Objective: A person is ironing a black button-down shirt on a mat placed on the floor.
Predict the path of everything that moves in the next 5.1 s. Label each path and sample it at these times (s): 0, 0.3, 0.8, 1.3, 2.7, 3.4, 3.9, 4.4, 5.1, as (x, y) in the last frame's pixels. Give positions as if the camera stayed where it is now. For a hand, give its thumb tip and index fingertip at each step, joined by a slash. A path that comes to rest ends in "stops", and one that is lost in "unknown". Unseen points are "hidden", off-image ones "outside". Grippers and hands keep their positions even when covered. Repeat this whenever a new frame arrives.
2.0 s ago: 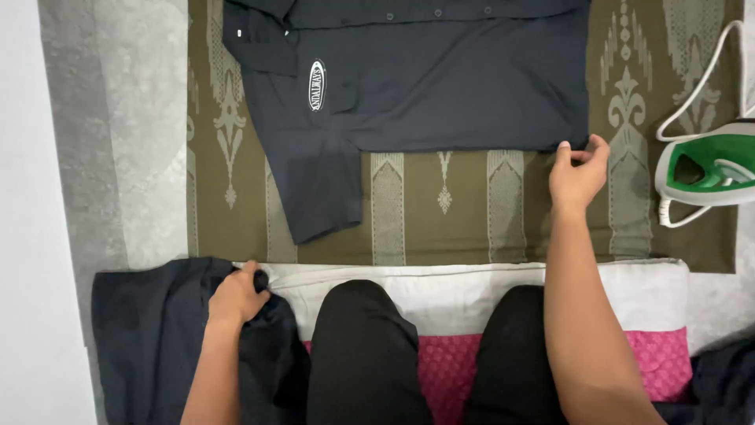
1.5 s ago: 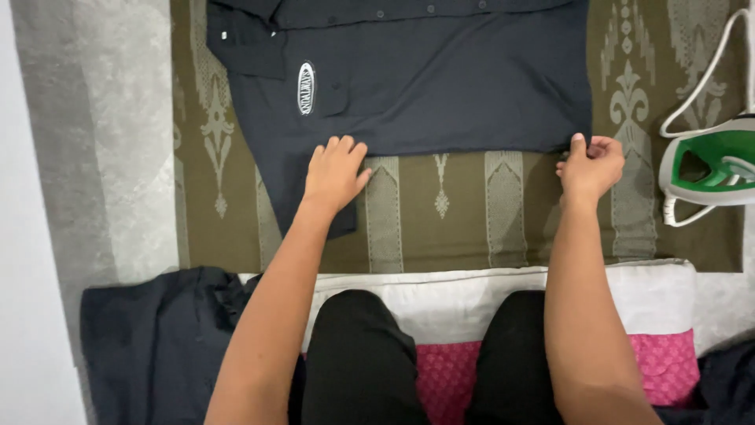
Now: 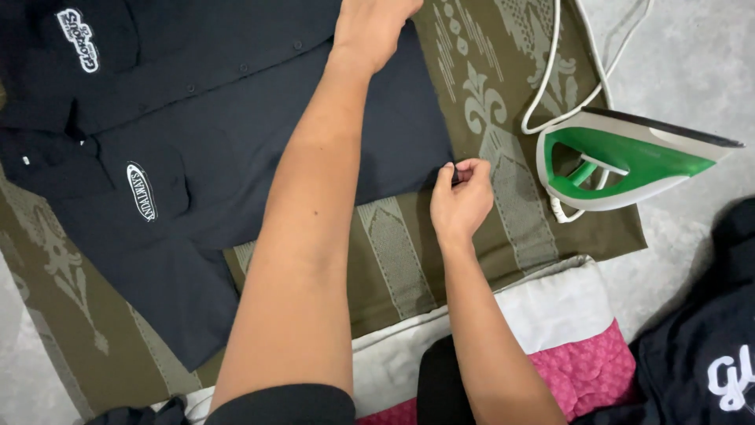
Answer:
green and white iron: (625, 159) (625, 159) (625, 159) (625, 159) (386, 80) (381, 86) (345, 135) (375, 149) (430, 157)
left hand: (375, 19)/(395, 20) (407, 56)/(405, 24) (359, 263)/(343, 228) (362, 270)/(345, 233) (355, 264)/(336, 225) (355, 266)/(334, 226) (354, 264)/(334, 226) (354, 263)/(335, 226) (356, 264)/(325, 228)
right hand: (452, 168)/(458, 172) (452, 168)/(469, 174) (453, 174)/(466, 177) (558, 204)/(602, 224) (327, 81)/(339, 71) (322, 96)/(334, 80) (293, 153)/(299, 137) (332, 170)/(332, 155) (385, 175)/(386, 162)

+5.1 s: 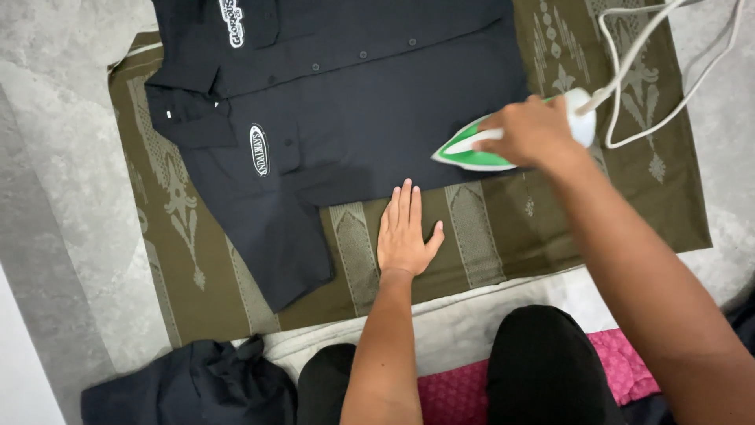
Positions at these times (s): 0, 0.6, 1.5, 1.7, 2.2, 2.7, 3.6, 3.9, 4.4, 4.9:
green and white iron: (514, 137) (416, 135) (414, 143) (407, 142) (448, 133) (476, 146) (492, 127) (493, 123) (487, 118) (489, 135)
left hand: (439, 224)/(416, 188) (439, 224)/(422, 189) (437, 223)/(421, 189) (438, 227)/(430, 193) stops
right hand: (481, 143)/(479, 134) (379, 140)/(383, 126) (378, 156)/(383, 147) (373, 154)/(377, 147) (414, 142)/(418, 131) (435, 134)/(454, 131) (470, 86)/(496, 100) (469, 85)/(496, 93) (458, 78)/(489, 85) (461, 101)/(492, 110)

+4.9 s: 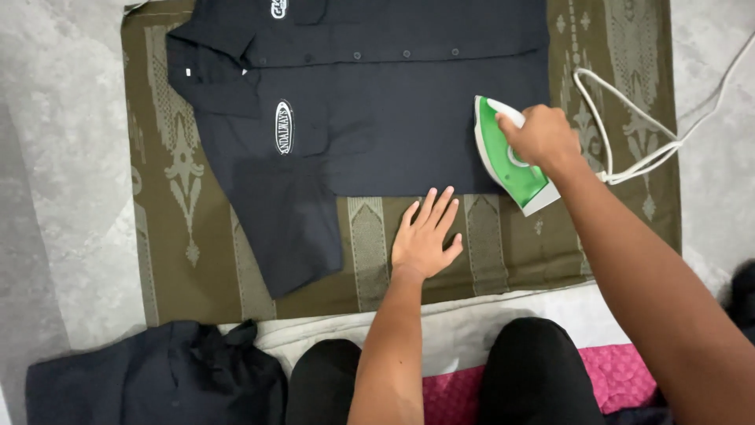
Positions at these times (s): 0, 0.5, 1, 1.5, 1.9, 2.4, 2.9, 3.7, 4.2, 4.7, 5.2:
green and white iron: (517, 153) (506, 141) (436, 131) (384, 96) (335, 75) (315, 63) stops
left hand: (458, 236)/(455, 201) (458, 238)/(456, 201) (458, 235)/(456, 199) (452, 227)/(452, 188) (335, 168)/(332, 157) (229, 175)/(216, 148) (221, 170)/(206, 140) stops
right hand: (500, 117)/(522, 131) (481, 111)/(506, 121) (404, 108)/(433, 115) (346, 80)/(377, 85) (293, 67)/(325, 67) (274, 59)/(307, 63) (282, 66)/(315, 66) (280, 67)/(313, 69) stops

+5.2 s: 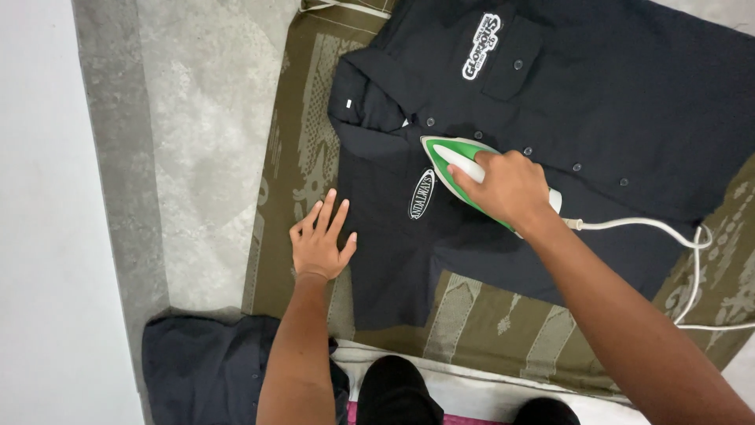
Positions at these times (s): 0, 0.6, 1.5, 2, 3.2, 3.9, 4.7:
green and white iron: (487, 179) (495, 181) (488, 194) (477, 210) (419, 218) (413, 214) (407, 224)
left hand: (352, 232)/(348, 200) (351, 232)/(347, 201) (350, 238)/(351, 212) (347, 248)/(341, 221) (340, 287)/(343, 256) stops
right hand: (454, 174)/(479, 173) (468, 170)/(494, 165) (451, 192)/(466, 182) (441, 196)/(454, 181) (382, 209)/(393, 198) (378, 197)/(386, 187) (369, 217)/(377, 202)

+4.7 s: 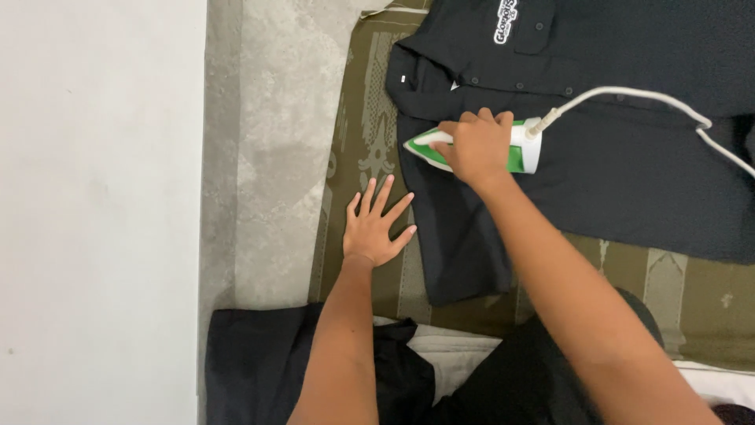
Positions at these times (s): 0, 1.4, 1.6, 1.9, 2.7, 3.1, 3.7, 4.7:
green and white iron: (474, 145) (466, 138) (465, 139) (466, 135) (474, 124) (484, 130) (473, 129) (485, 139)
left hand: (415, 227)/(414, 194) (412, 224)/(412, 192) (412, 223)/(410, 191) (410, 221)/(406, 188) (408, 216)/(405, 182) (408, 214)/(404, 181) (409, 217)/(408, 186) (409, 216)/(411, 186)
right hand: (437, 144)/(442, 131) (427, 132)/(433, 121) (425, 131)/(433, 120) (428, 130)/(435, 118) (434, 119)/(443, 107) (440, 131)/(450, 118) (433, 125)/(434, 118) (444, 139)/(451, 127)

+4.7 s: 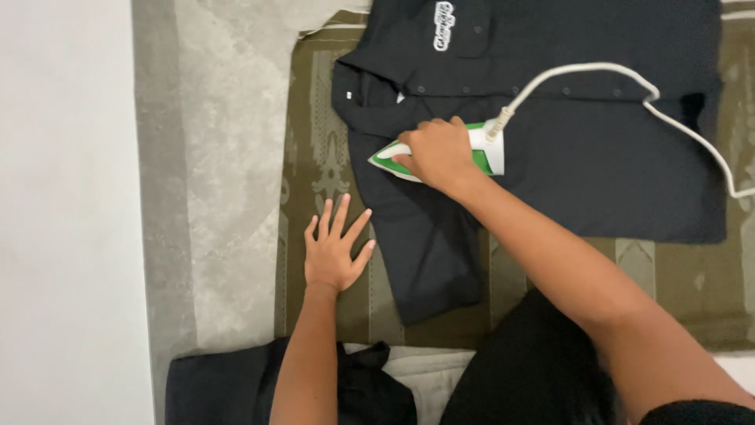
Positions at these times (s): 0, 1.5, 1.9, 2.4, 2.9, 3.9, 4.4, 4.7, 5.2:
green and white iron: (440, 153) (478, 166) (474, 166) (449, 174) (490, 144) (447, 137) (434, 153) (426, 148) (469, 158)
right hand: (398, 158)/(404, 145) (440, 163)/(443, 148) (432, 167)/(436, 155) (410, 182)/(410, 168) (450, 117)/(469, 112) (406, 122)/(416, 116) (390, 146)/(401, 139) (381, 138)/(396, 129) (425, 155)/(430, 140)

